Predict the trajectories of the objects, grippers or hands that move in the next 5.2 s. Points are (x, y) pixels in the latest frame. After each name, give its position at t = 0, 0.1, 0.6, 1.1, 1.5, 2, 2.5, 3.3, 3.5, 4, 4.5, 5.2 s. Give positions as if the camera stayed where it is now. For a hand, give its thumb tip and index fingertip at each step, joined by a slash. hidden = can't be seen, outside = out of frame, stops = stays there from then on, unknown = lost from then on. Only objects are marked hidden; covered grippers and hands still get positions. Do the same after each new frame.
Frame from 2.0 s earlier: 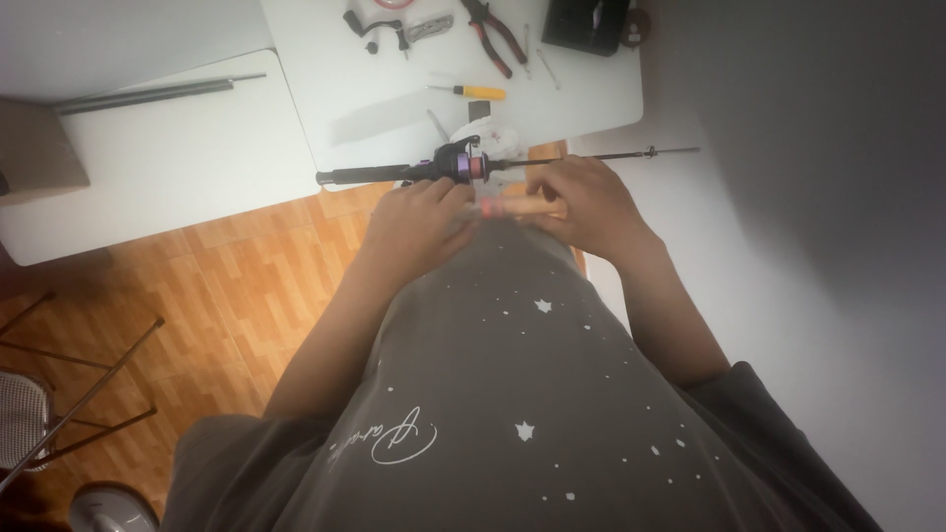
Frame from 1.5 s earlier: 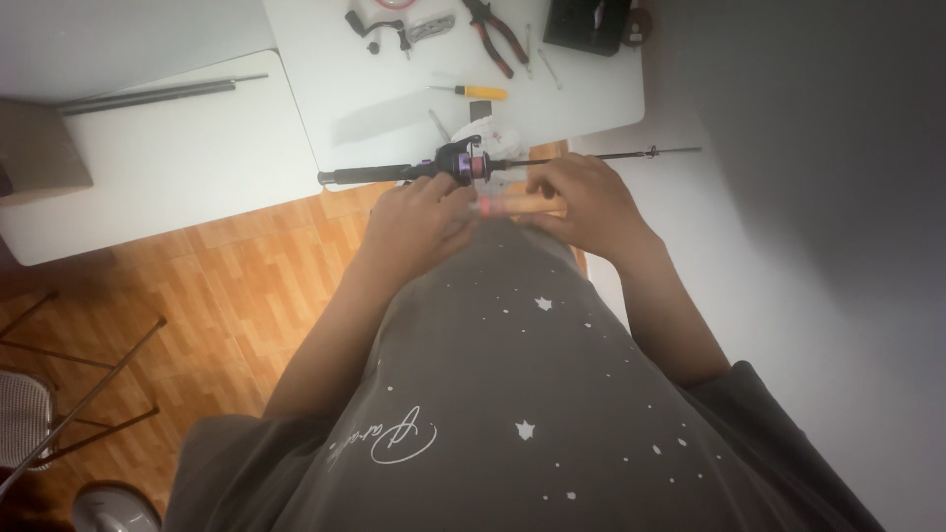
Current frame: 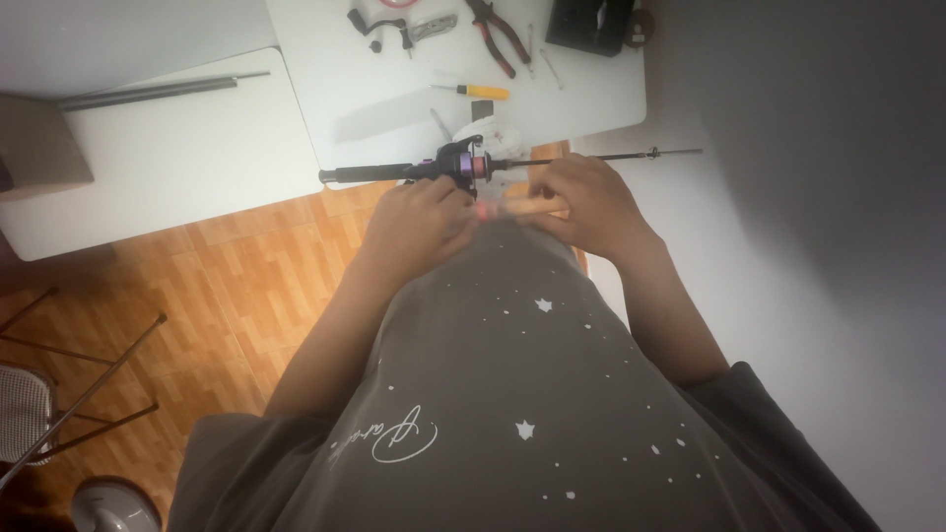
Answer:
left hand: (468, 224)/(460, 212) (477, 226)/(464, 203) (473, 228)/(464, 207) (473, 225)/(466, 202) (468, 229)/(463, 203) (478, 224)/(464, 202) (474, 222)/(466, 201) (468, 227)/(464, 196) (468, 226)/(467, 200) (477, 223)/(469, 192) (479, 229)/(470, 197) (470, 226)/(463, 201)

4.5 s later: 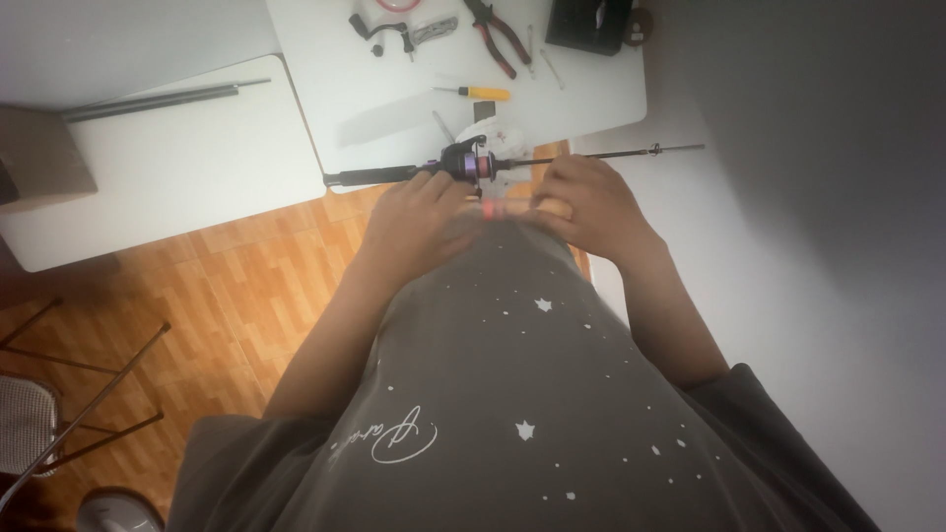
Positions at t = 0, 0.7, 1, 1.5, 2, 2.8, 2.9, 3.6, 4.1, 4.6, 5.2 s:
right hand: (530, 221)/(547, 209) (528, 229)/(536, 195) (525, 221)/(541, 205) (525, 224)/(537, 195) (524, 224)/(536, 192) (523, 214)/(544, 201) (523, 226)/(533, 193) (525, 221)/(544, 200) (529, 208)/(546, 201) (527, 213)/(546, 203) (523, 225)/(537, 189)

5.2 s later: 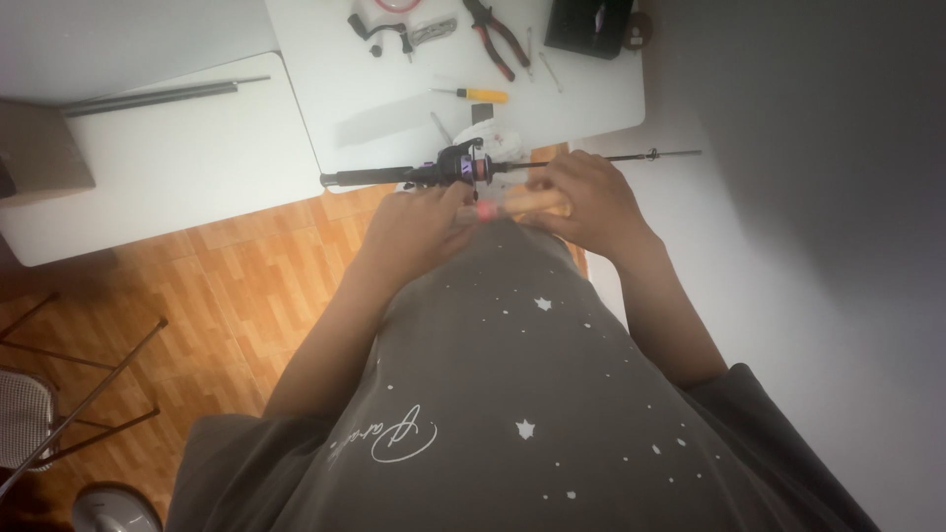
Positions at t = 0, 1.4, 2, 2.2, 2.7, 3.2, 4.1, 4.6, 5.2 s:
right hand: (523, 225)/(537, 189) (524, 210)/(540, 193) (525, 220)/(550, 203) (530, 212)/(547, 206) (524, 222)/(550, 205) (525, 221)/(546, 198) (529, 215)/(547, 208) (524, 224)/(547, 208) (527, 227)/(542, 199)

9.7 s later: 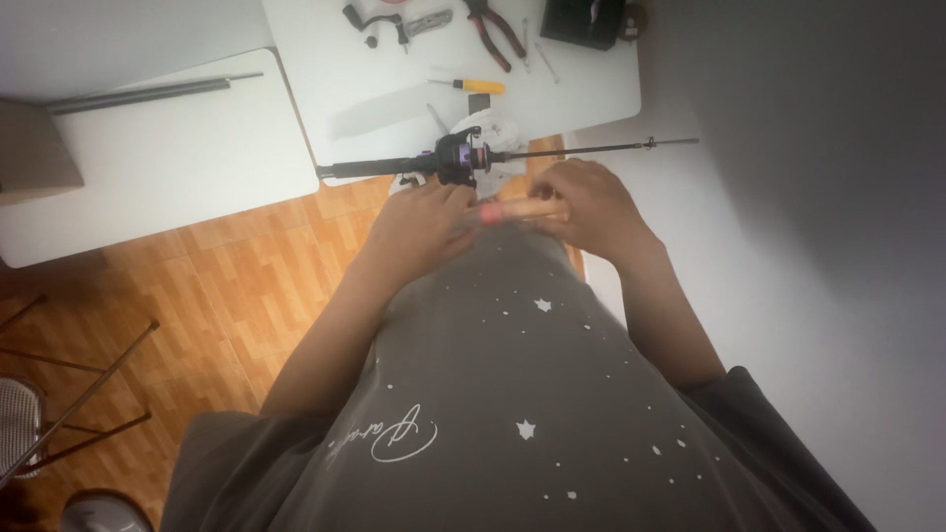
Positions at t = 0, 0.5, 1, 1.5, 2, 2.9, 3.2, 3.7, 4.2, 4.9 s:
left hand: (475, 230)/(463, 207) (474, 227)/(468, 201) (477, 222)/(473, 191) (477, 221)/(472, 199) (476, 226)/(473, 194) stops
right hand: (529, 226)/(541, 200) (533, 224)/(547, 200) (526, 221)/(543, 190) (502, 225)/(503, 207) (506, 223)/(509, 197) (516, 227)/(527, 197) (516, 216)/(530, 206) (522, 208)/(535, 200) (527, 210)/(534, 206) (520, 221)/(537, 195)

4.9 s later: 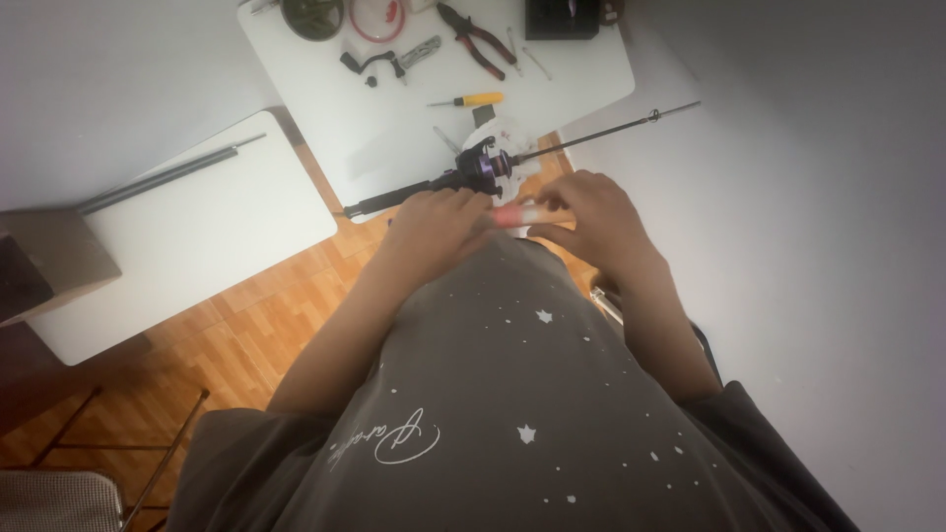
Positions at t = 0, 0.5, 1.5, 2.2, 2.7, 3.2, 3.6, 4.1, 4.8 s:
left hand: (489, 237)/(485, 207) (491, 233)/(485, 206) (490, 232)/(483, 206) (491, 228)/(480, 205) (490, 229)/(486, 202) (490, 229)/(487, 205) (489, 220)/(496, 195) (503, 227)/(503, 190) (503, 219)/(501, 192)
right hand: (533, 230)/(546, 203) (532, 233)/(534, 203) (527, 227)/(534, 207) (533, 227)/(538, 196) (534, 227)/(537, 193) (536, 229)/(538, 197) (536, 216)/(544, 196) (547, 209)/(550, 197) (546, 223)/(556, 189)

